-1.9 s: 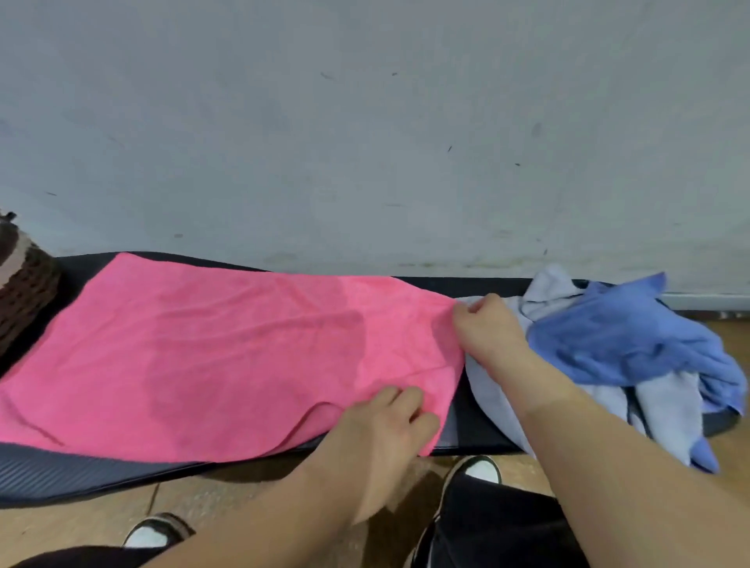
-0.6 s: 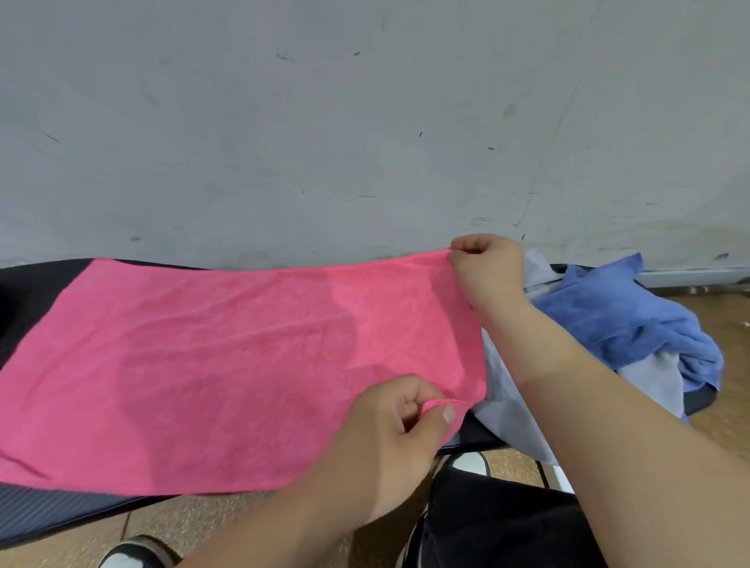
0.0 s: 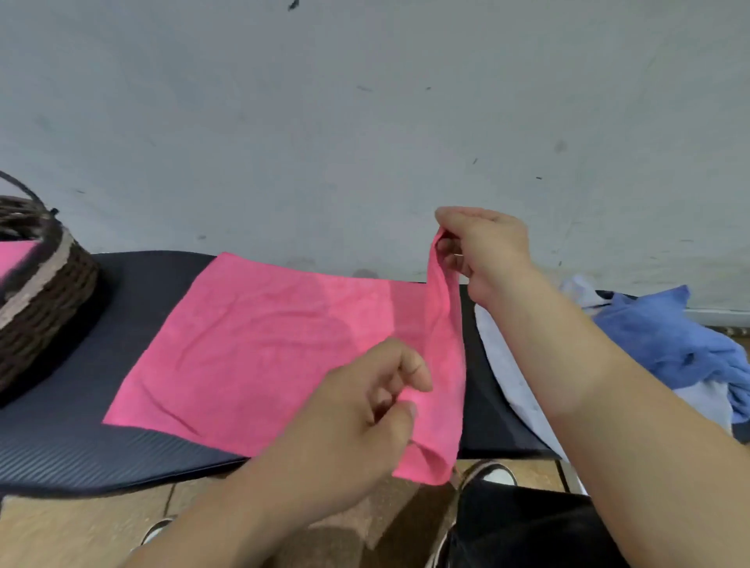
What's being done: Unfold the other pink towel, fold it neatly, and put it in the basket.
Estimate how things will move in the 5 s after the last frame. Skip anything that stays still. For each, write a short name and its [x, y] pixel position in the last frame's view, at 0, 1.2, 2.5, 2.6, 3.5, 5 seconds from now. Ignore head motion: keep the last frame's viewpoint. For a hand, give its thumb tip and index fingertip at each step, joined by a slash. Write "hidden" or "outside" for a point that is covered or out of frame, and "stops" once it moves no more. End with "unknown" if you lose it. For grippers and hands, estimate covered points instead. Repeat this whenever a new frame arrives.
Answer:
pink towel: [299, 351] [300, 380] [287, 387] [286, 388] [300, 375] [320, 370]
left hand: [400, 407]/[423, 401] [176, 395]/[173, 393] [165, 415]/[139, 409] [161, 411]/[135, 409] [258, 399]/[210, 378] [249, 469]/[286, 383]
right hand: [437, 220]/[438, 220] [269, 300]/[279, 280] [274, 255]/[278, 260] [274, 260]/[276, 265] [328, 340]/[352, 299] [338, 447]/[358, 362]

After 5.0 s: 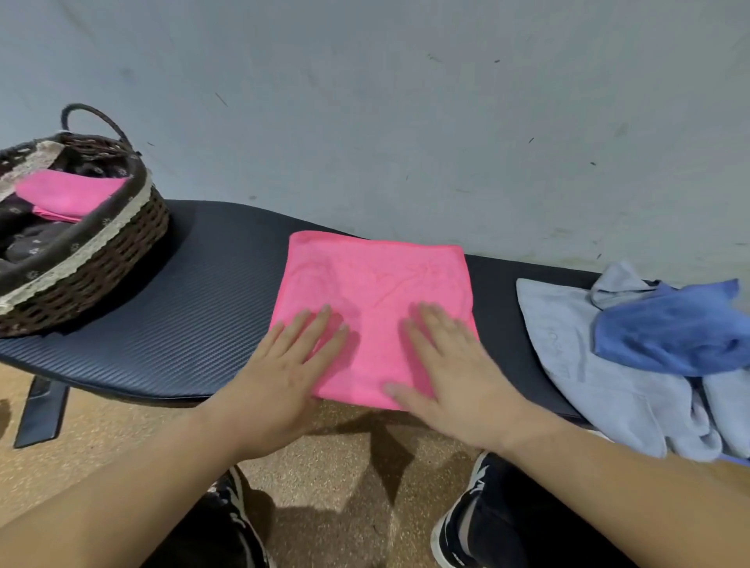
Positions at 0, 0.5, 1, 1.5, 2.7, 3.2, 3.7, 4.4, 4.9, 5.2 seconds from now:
pink towel: [375, 316] [378, 297] [391, 308] [394, 329] [391, 332] [389, 324] [376, 327] [373, 318] [433, 350] [421, 326]
left hand: [307, 395]/[343, 325] [264, 327]/[287, 333] [279, 292]/[298, 291] [313, 305]/[296, 316] [307, 280]/[294, 280] [374, 333]/[367, 285] [322, 314]/[309, 306] [336, 269]/[338, 267] [468, 304]/[459, 316] [398, 297]/[372, 291]
right hand: [389, 384]/[408, 315] [483, 358]/[451, 359] [490, 303]/[482, 311] [469, 310]/[455, 313] [475, 300]/[491, 310] [412, 351]/[424, 299] [402, 341]/[405, 294] [417, 312]/[420, 298] [456, 277]/[459, 309] [448, 295]/[456, 311]

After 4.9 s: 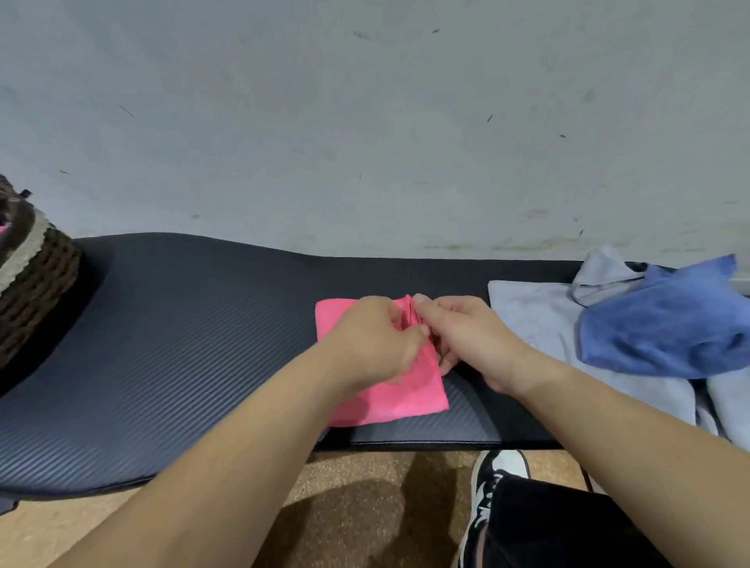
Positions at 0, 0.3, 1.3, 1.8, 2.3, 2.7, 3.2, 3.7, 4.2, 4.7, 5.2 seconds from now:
pink towel: [393, 389] [378, 358] [352, 348] [390, 348] [371, 365] [258, 340] outside outside outside outside outside
left hand: [427, 329]/[418, 345] [345, 330]/[315, 326] [358, 336]/[335, 311] [385, 352]/[379, 358] [381, 390]/[364, 365] [209, 337]/[214, 277] outside outside outside outside outside
right hand: [413, 296]/[420, 333] [407, 316]/[419, 332] [345, 396]/[368, 351] [389, 308]/[403, 322] [393, 330]/[394, 332] [301, 350]/[285, 329] outside outside outside outside [45, 308]/[52, 317]

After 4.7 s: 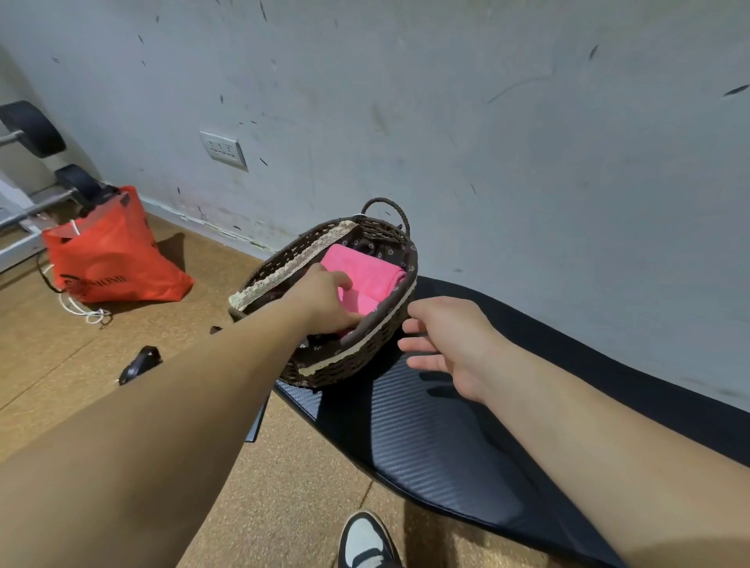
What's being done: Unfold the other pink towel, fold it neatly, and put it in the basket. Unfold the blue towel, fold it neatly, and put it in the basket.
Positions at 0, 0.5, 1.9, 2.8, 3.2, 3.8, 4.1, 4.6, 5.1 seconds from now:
pink towel: [363, 279] [340, 281] stops
left hand: [365, 315]/[348, 287] [477, 307]/[471, 303] outside outside outside outside [745, 455]/[745, 408] outside outside
right hand: [412, 315]/[408, 308] [532, 370]/[517, 374] outside outside outside outside outside outside outside

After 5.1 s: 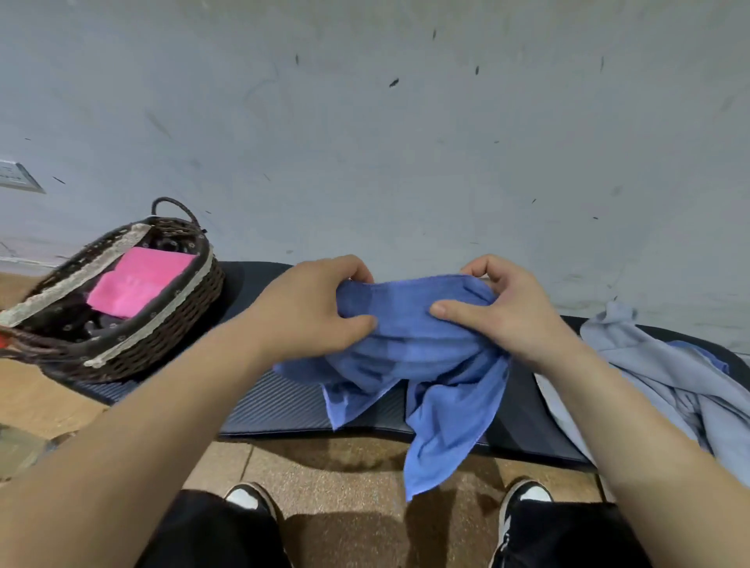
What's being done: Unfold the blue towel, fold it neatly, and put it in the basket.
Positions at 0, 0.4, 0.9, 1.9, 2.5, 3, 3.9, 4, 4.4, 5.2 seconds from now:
blue towel: [410, 351] [391, 290] [371, 356] [360, 372] [353, 364] [356, 352] [374, 348] [377, 349] [363, 350] [392, 356]
light grey towel: [656, 381] [656, 381] [656, 381] [656, 381] [656, 381] [656, 381] [677, 389] [679, 391] [683, 379] [683, 379]
left hand: [369, 317]/[367, 299] [266, 179]/[284, 159] [251, 397]/[255, 388] [289, 308]/[255, 285] [323, 331]/[295, 292] [332, 320]/[321, 288] [502, 390]/[511, 337] [529, 426]/[545, 382] [504, 411]/[489, 357] [550, 458]/[562, 438]
right hand: [430, 306]/[455, 293] [515, 287]/[499, 271] [449, 425]/[462, 407] [343, 395]/[357, 330] [332, 370]/[358, 321] [355, 355]/[365, 316] [561, 357]/[566, 346] [567, 352]/[573, 346] [524, 315]/[560, 339] [560, 329]/[562, 315]

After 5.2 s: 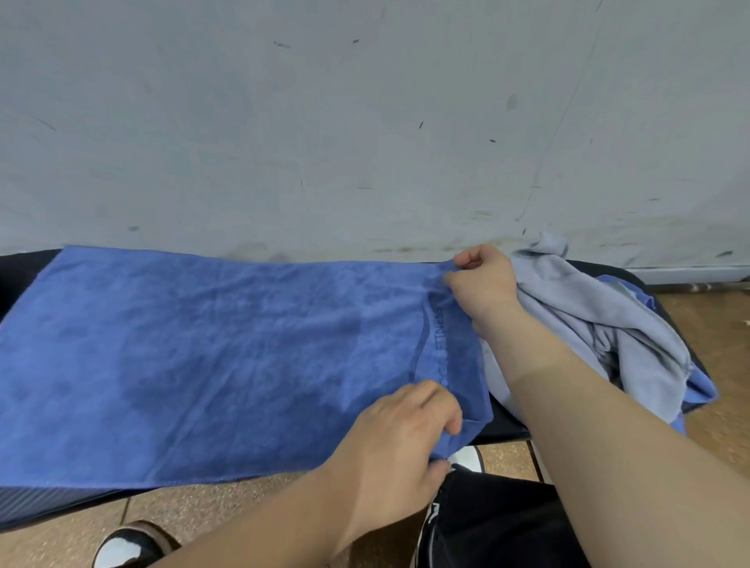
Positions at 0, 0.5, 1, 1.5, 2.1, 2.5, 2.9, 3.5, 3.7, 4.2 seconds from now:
blue towel: [240, 357] [253, 364] [276, 369] [181, 363] [188, 388] [146, 382] [160, 390] [169, 377] stops
left hand: [446, 451]/[456, 425] [490, 438]/[463, 445] [516, 467]/[510, 457] [248, 443]/[291, 417] [54, 423]/[54, 428] [7, 417]/[5, 409] [18, 421]/outside [9, 421]/outside outside outside
right hand: [458, 280]/[458, 262] [461, 273]/[462, 276] [526, 239]/[552, 251] [288, 224]/[299, 227] [150, 264]/[146, 264] [103, 228]/[106, 233] [118, 263]/[120, 263] [146, 253]/[161, 248] [184, 253]/[182, 257] [137, 248]/[142, 251]

